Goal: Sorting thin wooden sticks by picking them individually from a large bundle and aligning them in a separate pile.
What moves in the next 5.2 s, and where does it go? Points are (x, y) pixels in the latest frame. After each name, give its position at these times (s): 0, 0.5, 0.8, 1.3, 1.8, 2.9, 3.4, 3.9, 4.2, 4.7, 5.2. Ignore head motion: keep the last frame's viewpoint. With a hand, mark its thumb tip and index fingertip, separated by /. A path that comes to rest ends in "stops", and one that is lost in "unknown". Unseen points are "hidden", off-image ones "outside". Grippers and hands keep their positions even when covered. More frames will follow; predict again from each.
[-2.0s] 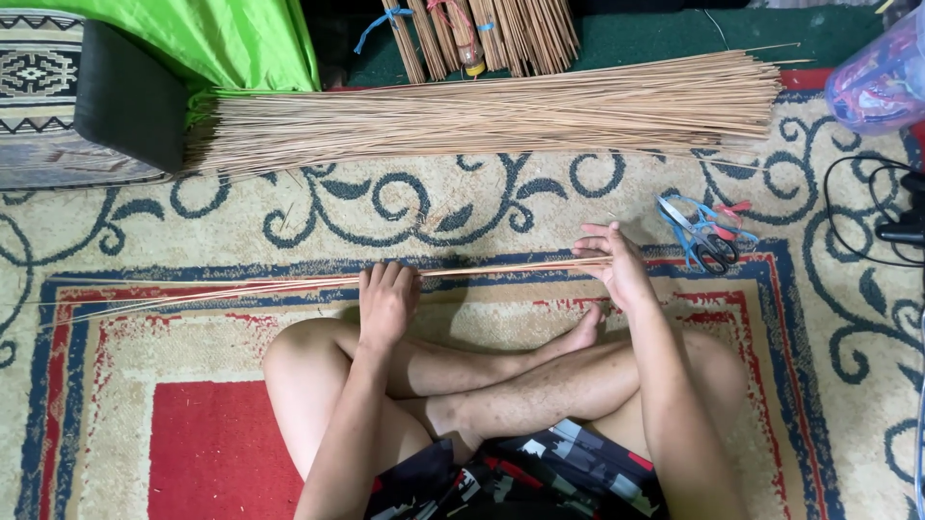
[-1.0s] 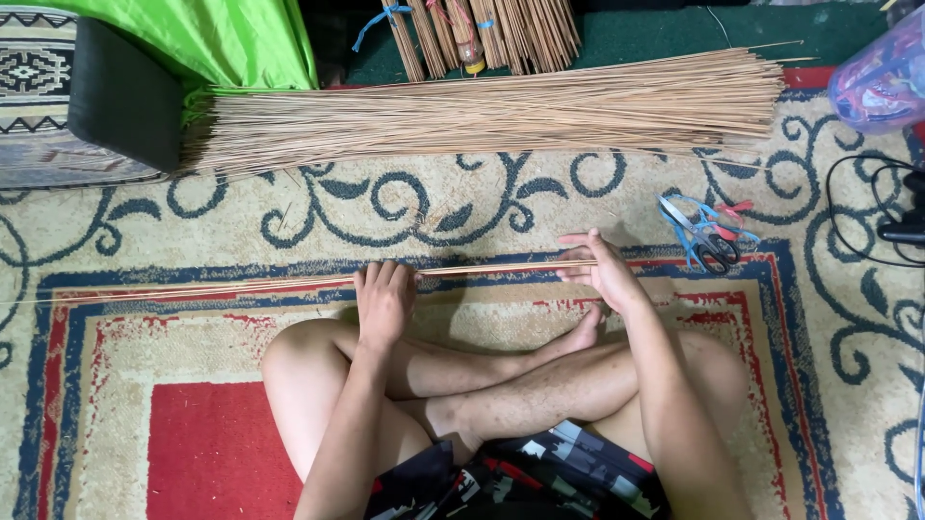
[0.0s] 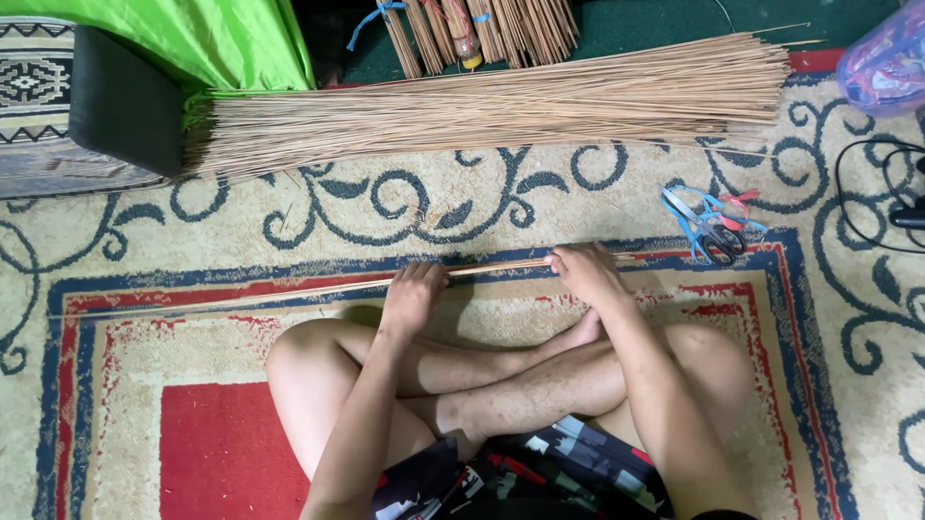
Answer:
small bunch of thin wooden sticks: (347, 286) (345, 281) (349, 282) (343, 269) (337, 282) (332, 282) (328, 273) stops
left hand: (445, 284)/(438, 278) (430, 277)/(421, 279) (433, 272)/(422, 277) (414, 257)/(403, 261) (432, 272)/(418, 270) (432, 280)/(423, 270) (435, 260)/(426, 256) (445, 173)/(437, 144) (443, 167)/(436, 147) (440, 165)/(436, 160) (442, 166)/(437, 161)
right hand: (548, 257)/(558, 271) (619, 211)/(599, 222) (655, 203)/(620, 218) (576, 238)/(582, 236) (575, 257)/(578, 256) (565, 268)/(569, 267) (549, 241)/(548, 240) (545, 163)/(540, 134) (548, 156)/(545, 137) (539, 162)/(538, 139) (539, 157)/(539, 137)

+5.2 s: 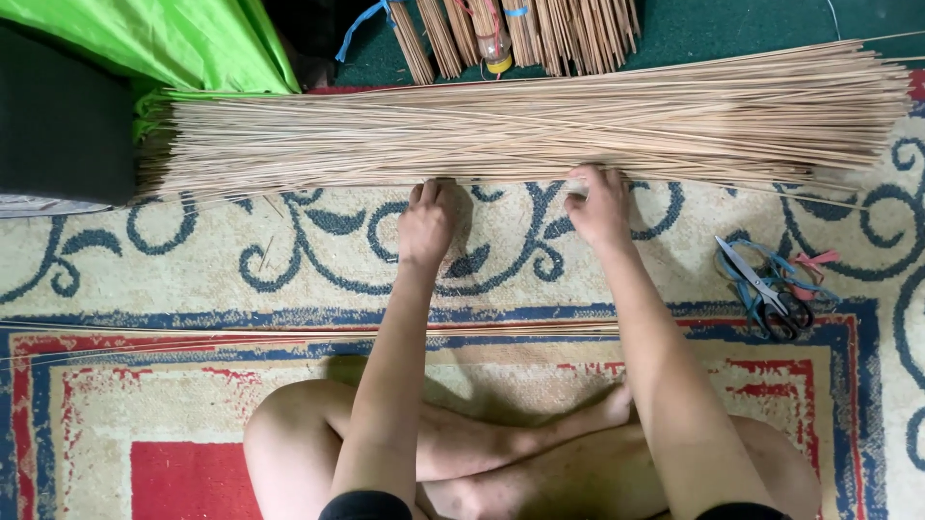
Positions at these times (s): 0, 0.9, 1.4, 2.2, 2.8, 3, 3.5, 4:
single thin wooden stick: hidden (427, 248) (446, 358) (300, 398) (346, 381) (340, 378) (368, 375) (373, 373)
left hand: (449, 205)/(443, 200) (411, 257)/(414, 249) (432, 365)/(428, 368) (430, 372)/(422, 377) (438, 371)/(427, 379) (402, 363)/(387, 367) (417, 359)/(406, 364) (419, 361)/(410, 364)
right hand: (569, 200)/(571, 176) (594, 235)/(593, 223) (567, 346)/(568, 337) (589, 380)/(587, 371) (558, 373)/(552, 368) (590, 356)/(590, 350) (561, 377)/(557, 370) (562, 374)/(556, 366)

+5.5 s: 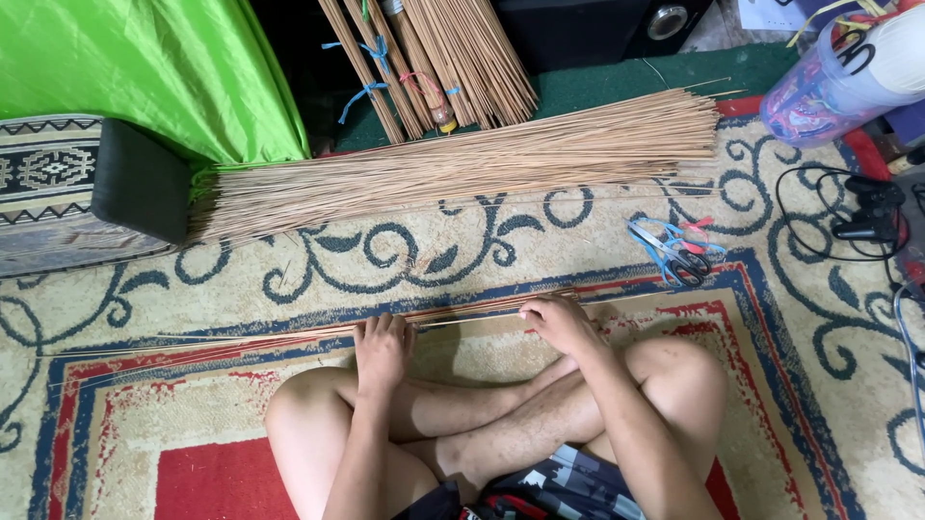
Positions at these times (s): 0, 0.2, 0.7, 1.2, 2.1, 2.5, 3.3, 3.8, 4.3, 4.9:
single thin wooden stick: (369, 334) (356, 337) (358, 332) (352, 337) (345, 344) (372, 331) (381, 331) (391, 327) (373, 329) (366, 336)
left hand: (411, 329)/(402, 335) (394, 325)/(388, 331) (390, 325)/(385, 329) (412, 331)/(404, 335) (409, 332)/(403, 335) (411, 330)/(404, 333) (402, 328)/(396, 333) (413, 330)/(406, 333) (402, 325)/(390, 333) (398, 332)/(386, 338)
right hand: (525, 317)/(521, 317) (536, 305)/(536, 303) (536, 304)/(537, 302) (528, 312)/(533, 311) (539, 313)/(536, 314) (532, 316)/(529, 317) (532, 310)/(528, 307) (527, 309)/(527, 306) (539, 306)/(546, 306) (552, 320)/(542, 315)

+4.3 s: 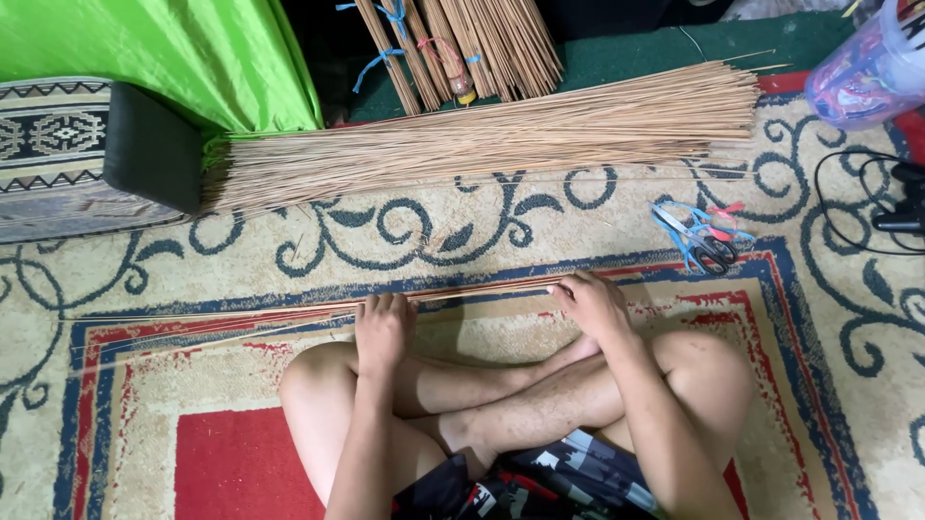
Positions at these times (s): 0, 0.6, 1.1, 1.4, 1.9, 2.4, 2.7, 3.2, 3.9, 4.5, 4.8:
single thin wooden stick: (383, 308) (376, 314) (347, 322) (356, 320) (406, 309) (507, 277) (484, 293) (470, 298) (484, 298) (472, 280) (436, 301)
left hand: (413, 305)/(400, 312) (409, 311)/(396, 316) (411, 308)/(399, 313) (400, 307)/(391, 313) (425, 306)/(417, 314) (389, 305)/(385, 311) (398, 308)/(392, 312) (409, 308)/(404, 312) (422, 314)/(416, 316) (378, 308)/(377, 309) (421, 314)/(417, 314)
right hand: (553, 291)/(561, 291) (566, 304)/(556, 300) (559, 290)/(556, 291) (566, 281)/(564, 282) (540, 298)/(537, 298) (561, 284)/(567, 289) (549, 297)/(559, 303) (541, 296)/(549, 294) (542, 298)/(547, 299) (565, 280)/(568, 279) (533, 297)/(528, 293)

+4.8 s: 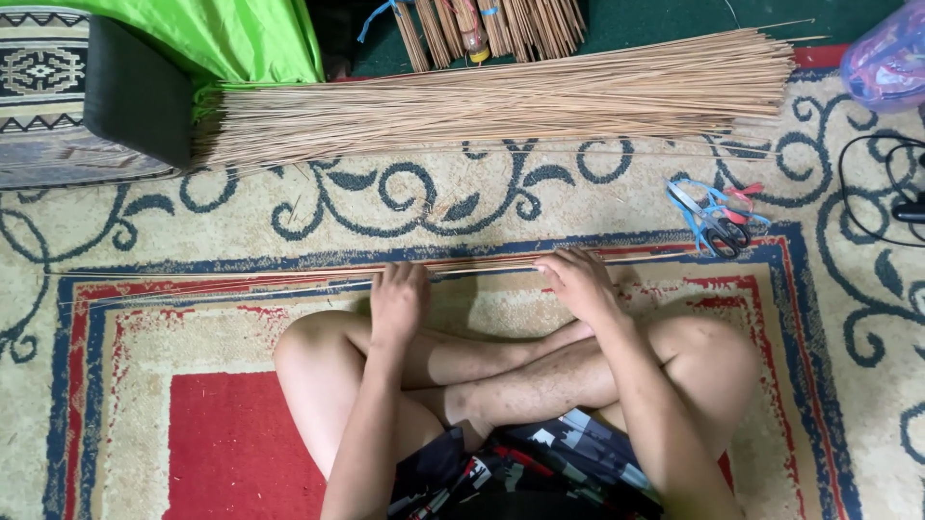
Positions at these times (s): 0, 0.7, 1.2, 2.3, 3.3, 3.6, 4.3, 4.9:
single thin wooden stick: (441, 270) (396, 285) (368, 285) (449, 262) (481, 255) (484, 258) (481, 266) (434, 272)
right hand: (542, 270)/(537, 266) (529, 274)/(528, 272) (534, 294)/(521, 294) (551, 265)/(543, 261) (563, 264)/(560, 263) (559, 268)/(559, 266) (551, 272)/(553, 274) (546, 266)/(538, 260)

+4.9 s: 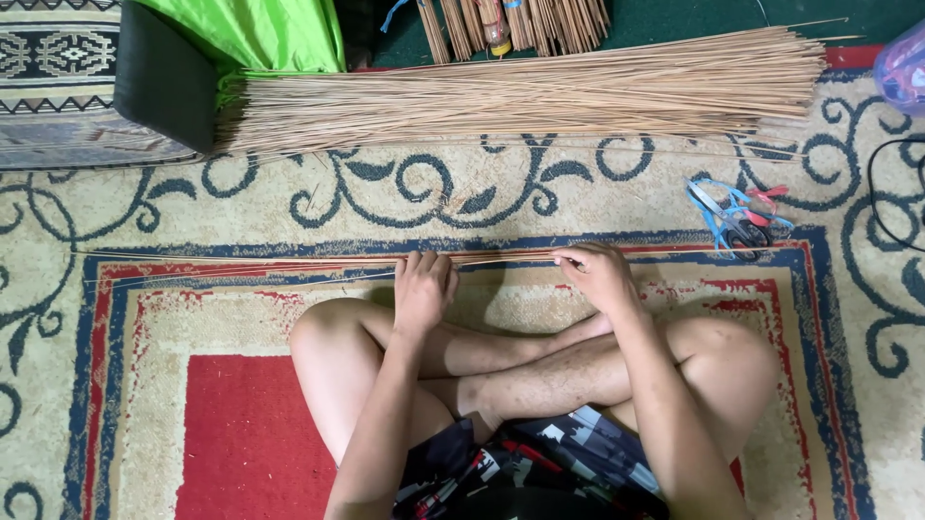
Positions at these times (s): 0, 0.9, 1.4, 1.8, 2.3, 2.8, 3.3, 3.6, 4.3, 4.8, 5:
single thin wooden stick: (448, 264) (385, 270) (362, 270) (373, 263) hidden hidden hidden hidden hidden hidden hidden
left hand: (451, 270)/(446, 273) (414, 261)/(411, 266) (438, 268)/(435, 272) (416, 257)/(411, 261) (422, 258)/(416, 261) (424, 258)/(419, 251) (427, 262)/(423, 252) (428, 260)/(422, 249) (426, 261)/(423, 250) (425, 260)/(413, 252) (406, 259)/(402, 257)
right hand: (561, 262)/(553, 256) (579, 258)/(583, 257) (555, 264)/(556, 262) (584, 255)/(584, 256) (585, 258)/(581, 257) (583, 258)/(577, 255) (581, 258)/(581, 257) (580, 256)/(578, 255) (578, 269)/(579, 258) (586, 250)/(585, 248) (609, 245)/(610, 241)

